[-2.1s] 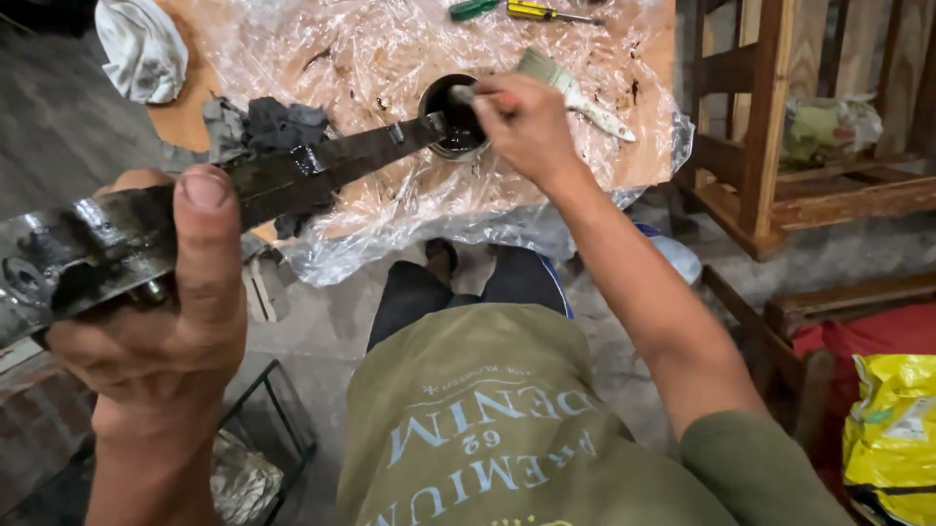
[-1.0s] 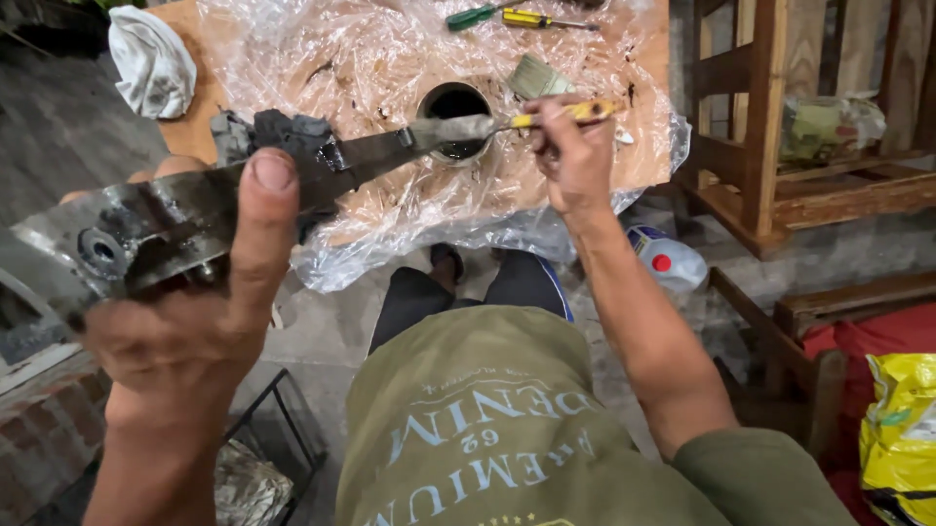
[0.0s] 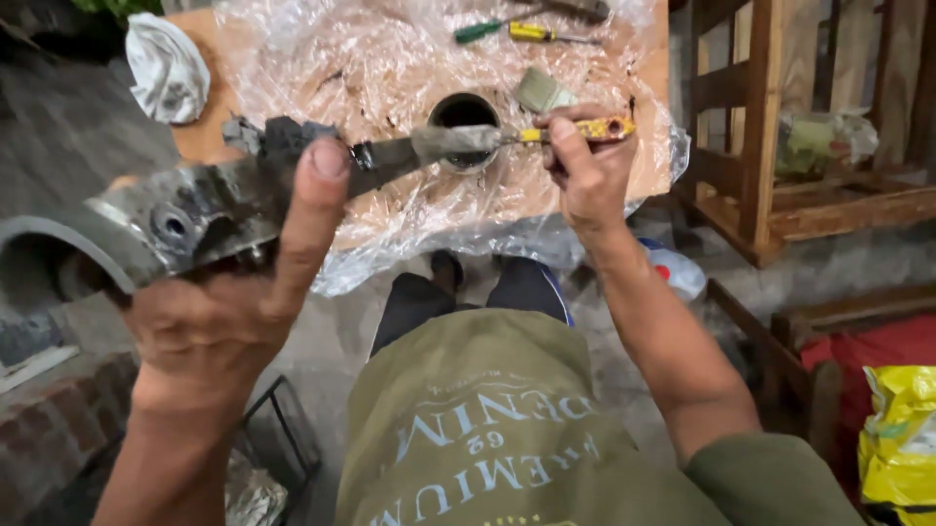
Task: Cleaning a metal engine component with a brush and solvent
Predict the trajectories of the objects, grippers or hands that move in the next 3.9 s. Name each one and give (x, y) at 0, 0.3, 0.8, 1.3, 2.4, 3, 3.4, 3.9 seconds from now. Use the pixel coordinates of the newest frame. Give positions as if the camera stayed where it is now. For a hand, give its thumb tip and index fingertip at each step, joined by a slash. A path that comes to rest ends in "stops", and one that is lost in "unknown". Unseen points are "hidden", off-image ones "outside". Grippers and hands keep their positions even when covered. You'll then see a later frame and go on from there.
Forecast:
long metal engine cover: (246, 202) (243, 198) (244, 195) (257, 200) (237, 214) (224, 239) (194, 237) (248, 208)
yellow-handled paintbrush: (524, 136) (523, 136) (524, 137) (506, 185) (497, 204) (484, 204) (527, 185) (496, 149)
left hand: (239, 175)/(322, 165) (301, 163)/(321, 166) (275, 188)/(293, 153) (273, 147)/(299, 160) (160, 214)/(137, 210) (161, 261)/(140, 241) (195, 256)/(29, 261) (229, 246)/(69, 270)
right hand: (559, 122)/(553, 121) (554, 124)/(547, 124) (554, 131)/(546, 129) (528, 187)/(532, 193) (511, 207)/(505, 214) (497, 213)/(497, 213) (551, 191)/(541, 181) (492, 153)/(483, 152)

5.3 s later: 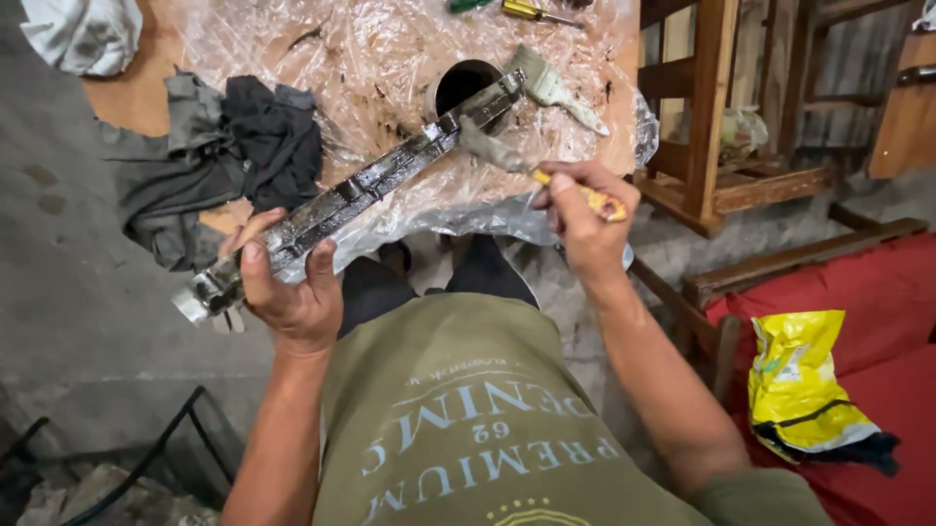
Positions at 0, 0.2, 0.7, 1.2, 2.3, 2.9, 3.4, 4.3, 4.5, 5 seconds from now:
long metal engine cover: (344, 200) (345, 203) (342, 203) (348, 205) (347, 205) (347, 203) (356, 205) (359, 203) (355, 208) (352, 219)
yellow-handled paintbrush: (538, 175) (546, 168) (550, 159) (558, 151) (540, 139) (543, 133) (562, 119) (551, 150) (521, 200) (484, 231)
left hand: (331, 246)/(257, 242) (333, 249)/(263, 244) (328, 250)/(263, 245) (336, 255)/(270, 249) (336, 255)/(273, 247) (333, 258)/(272, 249) (342, 259)/(284, 250) (346, 257)/(283, 250) (347, 256)/(286, 249) (338, 260)/(293, 249)
right hand: (553, 176)/(543, 169) (559, 167)/(549, 161) (564, 158)/(552, 153) (572, 153)/(560, 150) (554, 136)/(543, 128) (549, 133)/(543, 136) (577, 116)/(566, 111) (566, 152)/(556, 139) (534, 205)/(531, 194) (483, 243)/(483, 231)

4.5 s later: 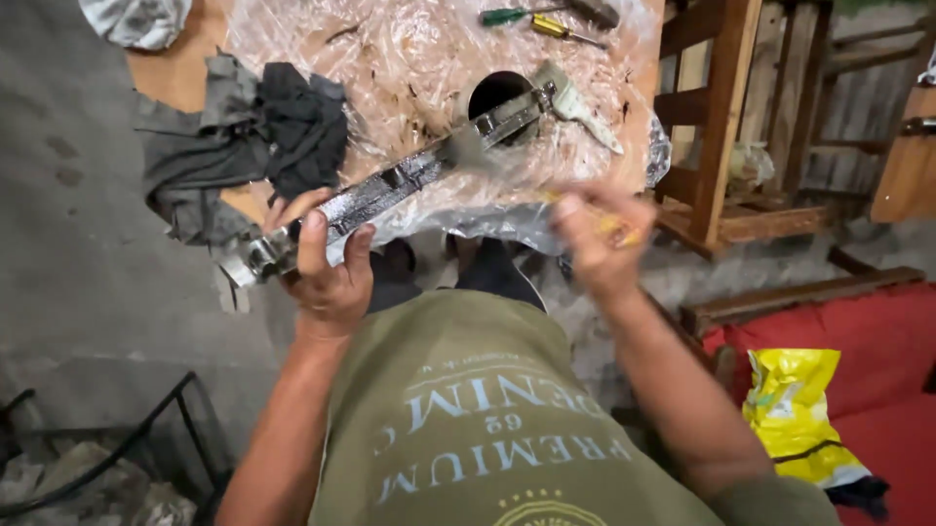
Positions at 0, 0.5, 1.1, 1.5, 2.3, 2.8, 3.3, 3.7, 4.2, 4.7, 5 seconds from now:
long metal engine cover: (388, 183) (383, 194) (392, 194) (394, 191) (396, 190) (397, 199) (399, 197) (392, 199) (400, 194) (390, 209) (395, 202)
yellow-handled paintbrush: (544, 194) (506, 221) (533, 201) (510, 212) (561, 195) (568, 163) (510, 227) (443, 291) (433, 302) (467, 274) (457, 283)
left hand: (374, 230)/(320, 213) (364, 234)/(326, 215) (387, 252)/(361, 235) (391, 270)/(370, 267) (404, 276)/(382, 268) (397, 284)/(374, 277) (411, 292)/(379, 297) (403, 292)/(370, 293) (407, 283)/(382, 283) (409, 290)/(378, 290) (398, 287)/(362, 297)
right hand: (556, 201)/(553, 190) (503, 232)/(504, 222) (520, 220)/(516, 211) (512, 227)/(510, 216) (575, 199)/(566, 192) (588, 146)/(578, 154) (520, 219)/(514, 231) (445, 295)/(448, 297) (448, 307)/(449, 309) (476, 278)/(474, 282) (462, 282)/(463, 288)

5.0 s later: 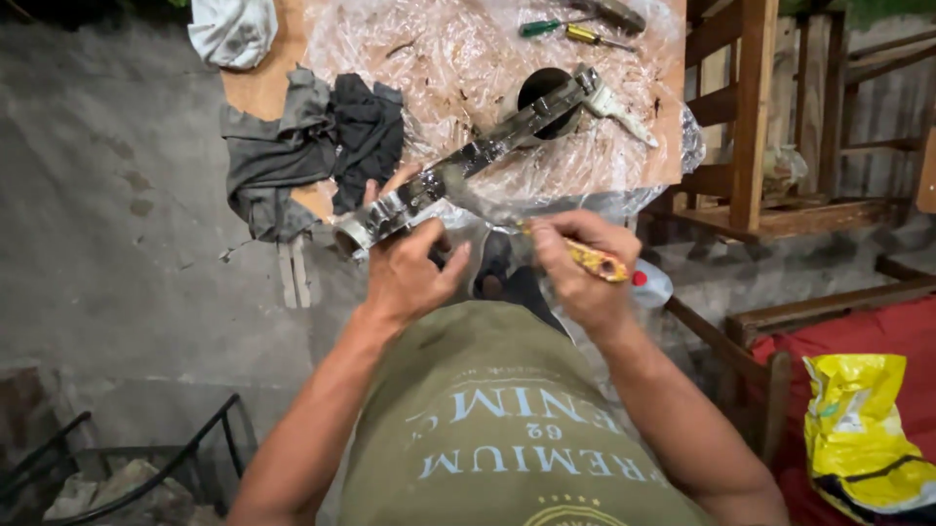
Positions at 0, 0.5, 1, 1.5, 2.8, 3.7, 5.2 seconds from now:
long metal engine cover: (465, 161) (468, 160) (465, 166) (462, 167) (486, 138) (479, 125) (495, 124)
yellow-handled paintbrush: (526, 226) (552, 191) (553, 181) (645, 144) (679, 120) (656, 93) (648, 109)
left hand: (467, 242)/(435, 251) (473, 252)/(453, 252) (471, 255)/(451, 253) (470, 261)/(458, 243) (504, 201)/(489, 191) (503, 194)/(491, 174) (513, 187)/(497, 175)
right hand: (532, 224)/(532, 232) (559, 168)/(559, 180) (565, 161)/(572, 177) (678, 121)/(659, 124) (695, 105)/(694, 117) (706, 71)/(688, 82) (684, 92)/(676, 101)

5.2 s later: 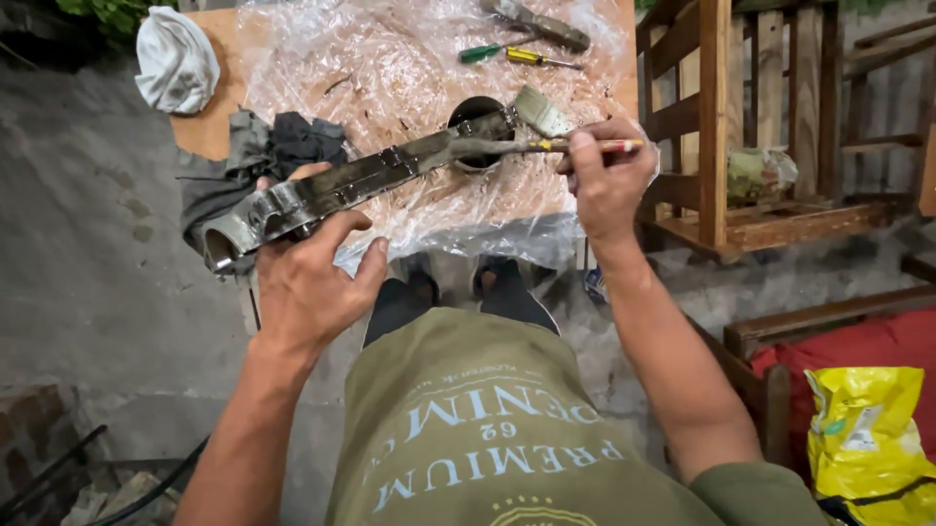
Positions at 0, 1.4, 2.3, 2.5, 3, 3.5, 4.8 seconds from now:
long metal engine cover: (358, 178) (293, 137) (281, 164) (278, 165) (285, 172) (294, 178) (308, 178)
yellow-handled paintbrush: (544, 145) (513, 151) (559, 136) (546, 132) (565, 132) (553, 132) (551, 137)
left hand: (385, 238)/(365, 227) (356, 187)/(344, 163) (313, 195)/(304, 194) (316, 193)/(304, 193) (324, 196)/(317, 194) (334, 210)/(323, 213) (335, 202)/(323, 205)
right hand: (575, 127)/(573, 135) (507, 150)/(512, 142) (586, 125)/(582, 129) (580, 118)/(574, 125) (594, 120)/(589, 131) (581, 118)/(580, 127) (588, 128)/(581, 134)

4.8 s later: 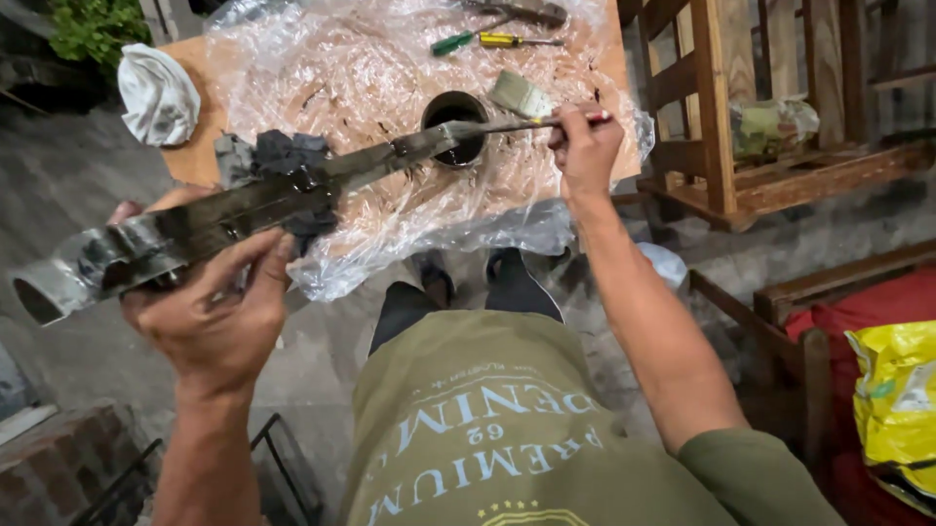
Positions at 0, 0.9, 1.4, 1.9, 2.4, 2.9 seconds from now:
long metal engine cover: (256, 207) (248, 210) (259, 203) (252, 196) (261, 183) (293, 169)
yellow-handled paintbrush: (526, 123) (483, 141) (477, 144) (436, 160) (361, 174) (369, 164)
left hand: (289, 227)/(275, 232) (297, 225)/(288, 235) (295, 234)/(307, 244) (305, 226)/(313, 238) (318, 211)/(326, 211) (329, 195)/(333, 181)
right hand: (563, 109)/(557, 115) (531, 119)/(527, 121) (530, 114)/(522, 124) (459, 143)/(468, 139) (442, 149)/(436, 147) (454, 146)/(444, 136)

